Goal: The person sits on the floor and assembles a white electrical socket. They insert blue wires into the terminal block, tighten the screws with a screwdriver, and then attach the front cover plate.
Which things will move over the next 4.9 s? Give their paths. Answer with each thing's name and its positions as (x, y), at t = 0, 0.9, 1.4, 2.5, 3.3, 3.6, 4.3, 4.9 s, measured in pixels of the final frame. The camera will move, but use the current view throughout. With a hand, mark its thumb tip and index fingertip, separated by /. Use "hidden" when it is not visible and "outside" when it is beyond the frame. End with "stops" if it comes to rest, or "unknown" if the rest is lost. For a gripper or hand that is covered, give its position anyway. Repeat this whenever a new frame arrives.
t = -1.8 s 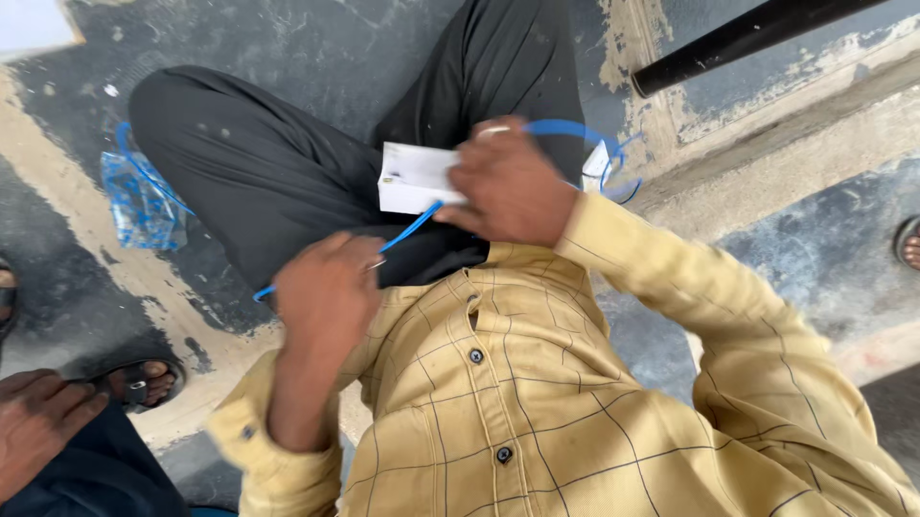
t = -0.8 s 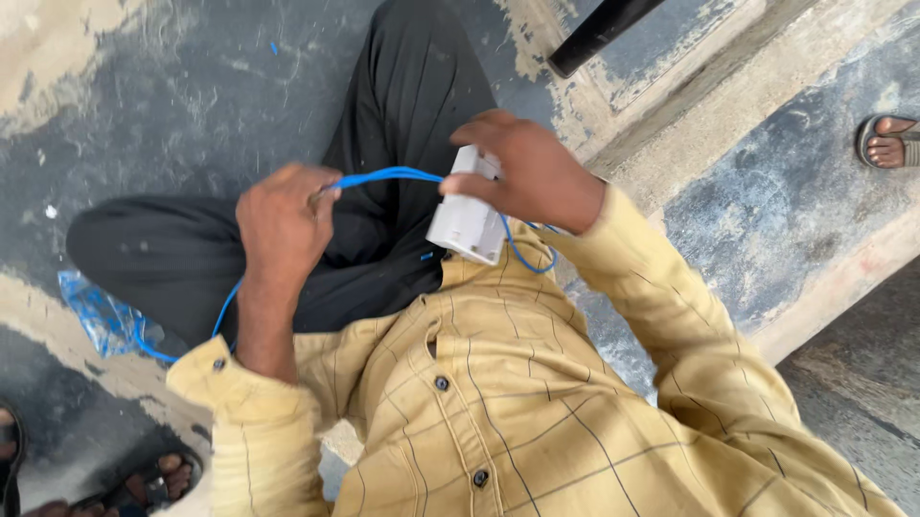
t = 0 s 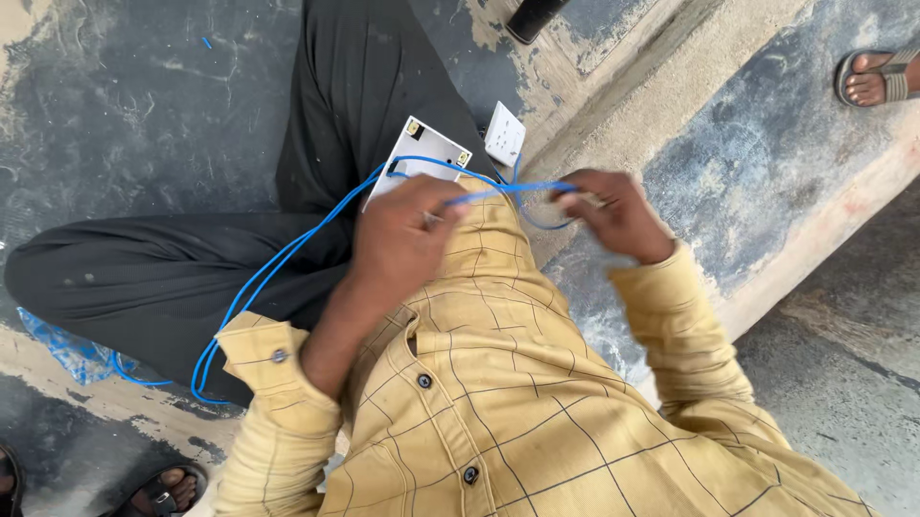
white socket faceplate with terminals: (505, 135) (505, 135) (505, 135) (505, 135) (505, 135) (505, 135) (505, 135) (481, 109)
blue wires: (345, 204) (257, 262) (271, 248) (260, 234) (254, 236) (252, 243) (215, 267) (243, 235)
yellow screwdriver: hidden (355, 247) (367, 209) (337, 258) hidden hidden hidden hidden
left hand: (460, 208)/(457, 196) (463, 212)/(456, 205) (472, 185)/(464, 180) (437, 231)/(443, 199) (436, 189)/(432, 180) (443, 184)/(440, 177) (293, 188)/(290, 178) (328, 165)/(320, 160)
right hand: (558, 205)/(553, 199) (518, 172)/(522, 171) (521, 149)/(525, 165) (482, 189)/(481, 196) (506, 134)/(488, 151) (499, 141)/(486, 141) (497, 163)/(480, 69) (461, 147)/(449, 41)

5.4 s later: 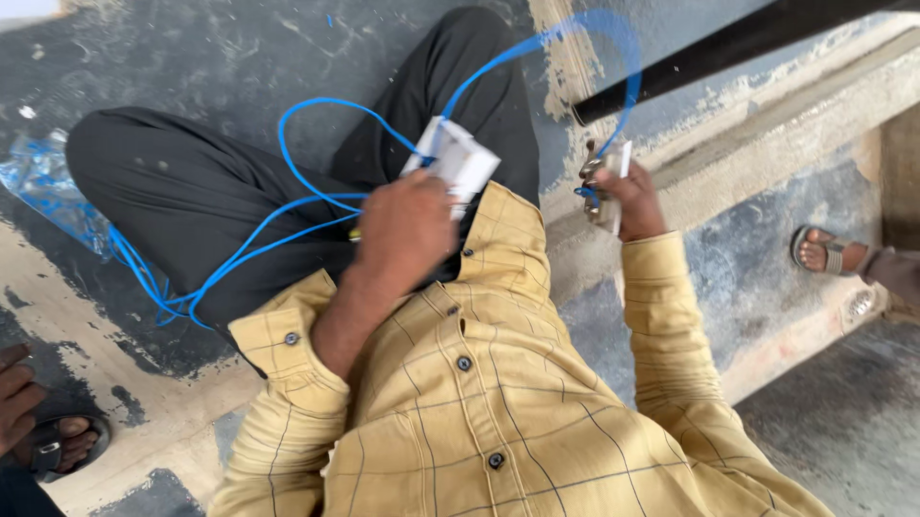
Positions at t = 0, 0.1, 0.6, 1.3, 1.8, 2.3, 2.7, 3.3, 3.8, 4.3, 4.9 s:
white socket back box: (457, 162) (457, 162) (457, 162) (457, 162) (457, 162) (457, 162) (439, 190) stops
white socket faceplate with terminals: (611, 187) (615, 200) (562, 227) (556, 306) (562, 278) (534, 249) (510, 246) (515, 245) (516, 242) (517, 239) (521, 247)
blue wires: (302, 213) (339, 230) (307, 243) (327, 234) (301, 234) (274, 252) (263, 235) (272, 234) (266, 234) (256, 252) (294, 297)
yellow screwdriver: (355, 234) (403, 243) (476, 234) (604, 220) (442, 288) (294, 351) (185, 396) (175, 350) (160, 350) (127, 354) (42, 430)
left hand: (451, 207)/(439, 207) (500, 226)/(491, 229) (437, 204)/(438, 188) (635, 234)/(650, 224) (233, 273)/(200, 241) (143, 310)/(104, 285) (170, 332)/(92, 292) (49, 318)/(147, 252) (26, 336)/(129, 249) (44, 312)/(34, 285) outside
right hand: (591, 163)/(586, 149) (623, 180)/(587, 162) (554, 217)/(543, 171) (614, 271)/(536, 235) (608, 287)/(541, 271) (561, 246)/(497, 217) (503, 224)/(441, 169) (519, 221)/(451, 168) (520, 219)/(451, 165) (521, 212)/(457, 161) (531, 222)/(467, 170)

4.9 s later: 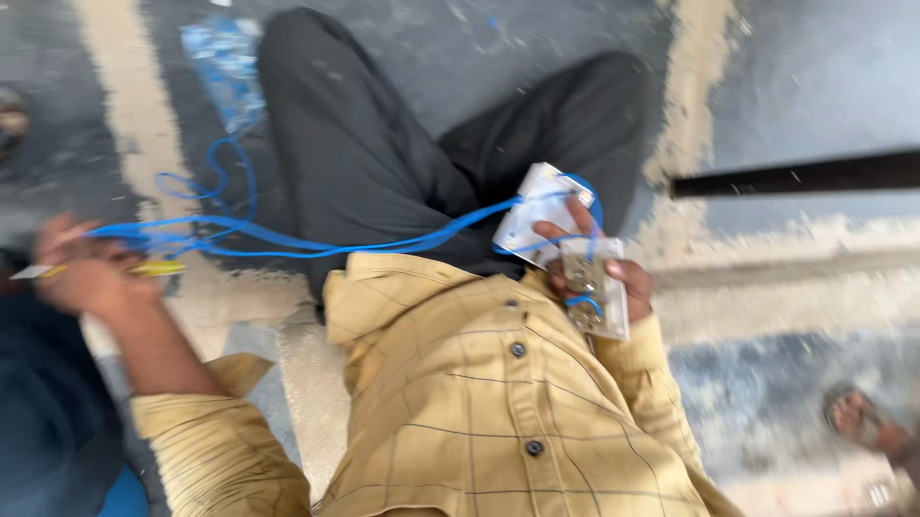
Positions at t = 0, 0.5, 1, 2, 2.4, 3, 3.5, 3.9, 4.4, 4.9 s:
white socket back box: (543, 213) (545, 213) (543, 214) (502, 182) stops
white socket faceplate with terminals: (594, 287) (593, 286) (594, 273) (560, 267) (554, 241) (556, 223) (554, 230) stops
blue wires: (367, 248) (431, 235) (473, 209) (449, 221) (418, 231) (422, 225) (420, 229) (413, 231) stops
left hand: (62, 190)/(81, 190) (313, 232)/(321, 217) (470, 249)/(486, 239) (539, 264)/(550, 253) (538, 223)/(542, 221) (542, 238)/(551, 228) (544, 250)/(555, 238) (573, 233)/(564, 228) (550, 232)/(554, 225) (539, 241)/(551, 233)
right hand: (614, 269)/(568, 201) (613, 265)/(562, 213) (629, 234)/(560, 204) (580, 213)/(540, 227) (579, 218)/(573, 212) (571, 246)/(579, 242) (576, 261)/(595, 241) (557, 259)/(562, 249) (555, 262)/(575, 246) (560, 263)/(586, 239)

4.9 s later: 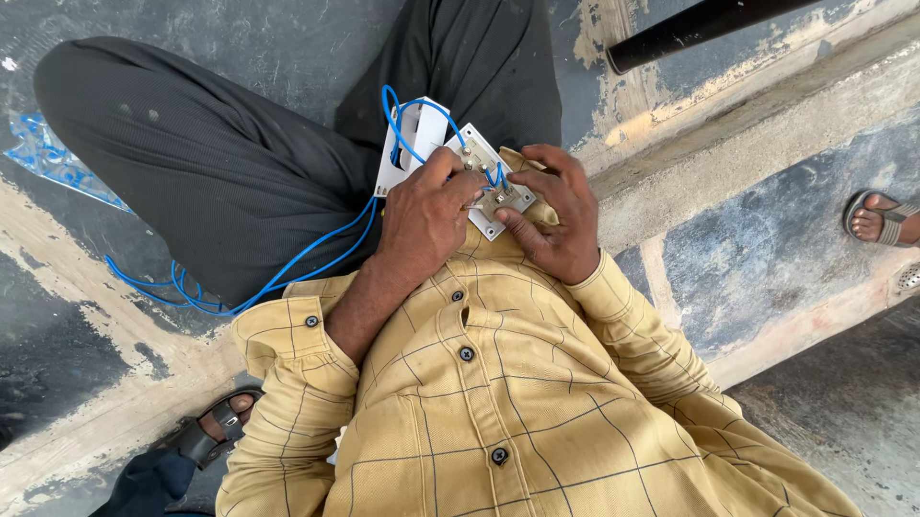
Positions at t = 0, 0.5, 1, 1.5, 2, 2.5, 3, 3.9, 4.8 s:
yellow screwdriver: hidden hidden (597, 219) (538, 198) (535, 191) (505, 202) (501, 206) (506, 203) (530, 212)
left hand: (471, 197)/(481, 183) (470, 160)/(484, 153) (469, 211)/(476, 196) (481, 209)/(488, 194) (484, 203)/(489, 192) (474, 202)/(486, 190) (475, 189)/(491, 186) (484, 195)/(496, 195) (473, 201)/(464, 190)
right hand: (501, 213)/(517, 178) (458, 259)/(459, 186) (573, 225)/(584, 203) (529, 206)/(555, 169) (519, 198)/(542, 154) (510, 221)/(501, 184) (508, 219)/(513, 195) (518, 215)/(517, 191) (507, 212)/(511, 196)

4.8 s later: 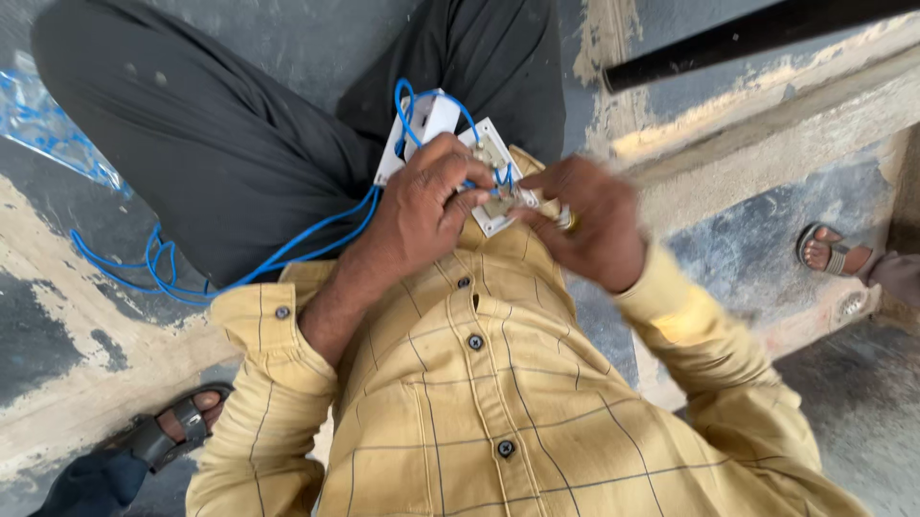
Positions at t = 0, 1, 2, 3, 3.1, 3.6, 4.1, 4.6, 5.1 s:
white socket faceplate with terminals: (489, 175) (485, 176) (498, 169) (511, 176) stops
blue wires: (336, 228) (337, 228) (347, 212) stops
yellow screwdriver: (546, 208) (548, 203) (572, 229) (593, 200) (604, 206) (570, 210) (560, 215) (555, 202) (552, 201)
left hand: (487, 195)/(480, 183) (477, 190)/(479, 183) (509, 226)/(514, 207) (507, 202)/(514, 195) (511, 212)/(514, 196) (522, 226)/(517, 195) stops
right hand: (523, 207)/(530, 191) (524, 198)/(530, 188) (551, 208)/(550, 189) (576, 196)/(584, 158) (601, 201)/(621, 156) (566, 213)/(590, 196) (541, 218)/(569, 190) (540, 214)/(551, 165) (532, 204)/(547, 161)

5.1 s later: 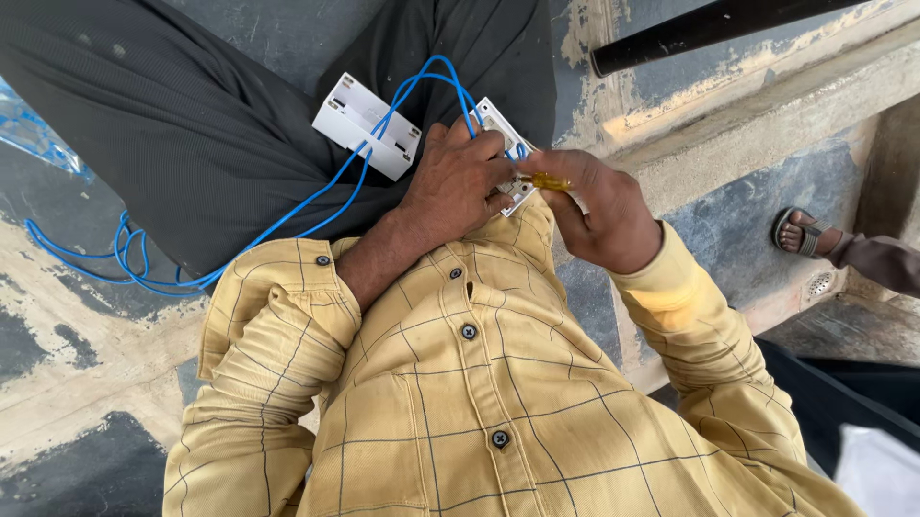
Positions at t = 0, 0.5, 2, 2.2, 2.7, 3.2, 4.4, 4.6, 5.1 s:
white socket back box: (367, 126) (367, 126) (387, 130) (383, 99) (527, 111) (509, 99) (438, 163) (420, 168) (485, 188)
white socket faceplate with terminals: (502, 155) (501, 156) (491, 151) (488, 156) (617, 140) (611, 145) (621, 210) (627, 242) (554, 128)
blue wires: (331, 195) (328, 195) (326, 195) (323, 193) (429, 200) (471, 144) (588, 185) (577, 214) (430, 191)
yellow screwdriver: (543, 181) (541, 174) (553, 149) (544, 156) (703, 152) (681, 154) hidden hidden (530, 213)
left hand: (514, 205)/(504, 178) (511, 204)/(506, 177) (380, 169)/(365, 70) (371, 138)/(359, 37) (504, 153)/(506, 18) (484, 173)/(458, 134) (646, 164)/(660, 155) (649, 187)/(655, 185) (573, 85)/(591, 73)
right hand: (523, 185)/(539, 138) (531, 187)/(542, 151) (521, 155)/(525, 165) (525, 166)/(526, 169) (671, 154)/(671, 146) (656, 157)/(651, 157) (556, 160)/(536, 149) (538, 176)/(520, 162) (520, 212)/(523, 201)

